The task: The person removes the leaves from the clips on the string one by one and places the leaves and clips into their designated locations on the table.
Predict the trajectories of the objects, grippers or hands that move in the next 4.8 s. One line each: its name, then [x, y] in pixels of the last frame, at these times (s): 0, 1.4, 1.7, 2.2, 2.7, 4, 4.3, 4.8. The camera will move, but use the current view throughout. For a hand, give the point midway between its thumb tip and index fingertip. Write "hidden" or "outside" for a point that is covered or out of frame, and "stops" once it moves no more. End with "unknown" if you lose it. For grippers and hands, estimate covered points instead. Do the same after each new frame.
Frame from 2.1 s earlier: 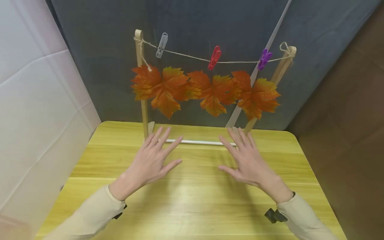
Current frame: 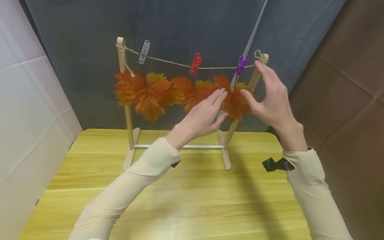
orange maple leaf: [234, 100] [238, 100] [240, 98] [239, 98] [238, 101] [241, 129] [230, 132] [210, 150]
purple clothespin: [241, 65] [241, 65] [240, 64] [240, 65] [243, 62] [250, 75] [246, 84] [246, 106]
left hand: [218, 104] [227, 85] [229, 82] [228, 81] [229, 87] [232, 121] [223, 126] [204, 136]
right hand: [240, 77] [233, 58] [232, 58] [231, 62] [235, 58] [244, 74] [241, 86] [241, 107]

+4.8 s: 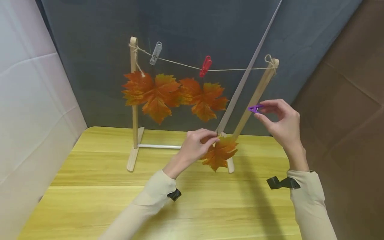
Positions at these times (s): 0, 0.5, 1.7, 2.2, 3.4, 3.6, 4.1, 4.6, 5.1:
orange maple leaf: [218, 152] [194, 165] [134, 185] [123, 190] [117, 192] [116, 192] [114, 191] [113, 195] [113, 195]
purple clothespin: [255, 109] [251, 125] [246, 154] [245, 162] [244, 176] stops
left hand: [211, 138] [184, 146] [121, 161] [108, 166] [106, 168] [106, 167] [108, 165] [106, 160] [111, 155]
right hand: [249, 110] [246, 127] [242, 154] [241, 162] [238, 175] [238, 175] [237, 174] [238, 173] [239, 164]

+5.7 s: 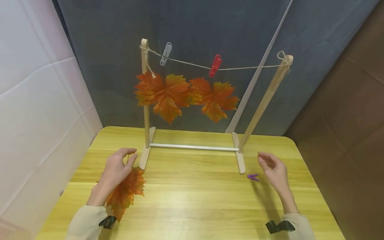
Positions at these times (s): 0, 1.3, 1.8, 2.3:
left hand: [129, 153] [162, 122] [177, 107] [183, 93]
right hand: [249, 156] [239, 125] [231, 112] [223, 95]

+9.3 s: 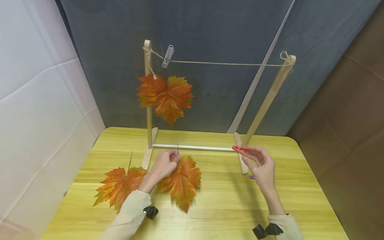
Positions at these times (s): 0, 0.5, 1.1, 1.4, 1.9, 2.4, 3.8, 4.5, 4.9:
orange maple leaf: [181, 181] [178, 184] [178, 187] [178, 189] [177, 189] [176, 190] stops
red clothespin: [241, 150] [242, 159] [249, 174] [252, 180] [256, 185] [256, 186] [253, 189] stops
left hand: [171, 158] [168, 162] [170, 165] [170, 167] [170, 167] [169, 167] [162, 146] [157, 139] [153, 133]
right hand: [236, 153] [239, 163] [244, 177] [247, 182] [250, 187] [251, 188] [247, 168] [233, 148] [224, 138]

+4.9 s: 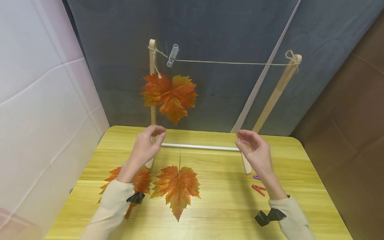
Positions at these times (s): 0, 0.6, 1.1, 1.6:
left hand: [158, 132] [153, 114] [152, 99] [156, 83]
right hand: [228, 137] [214, 110] [203, 88] [193, 73]

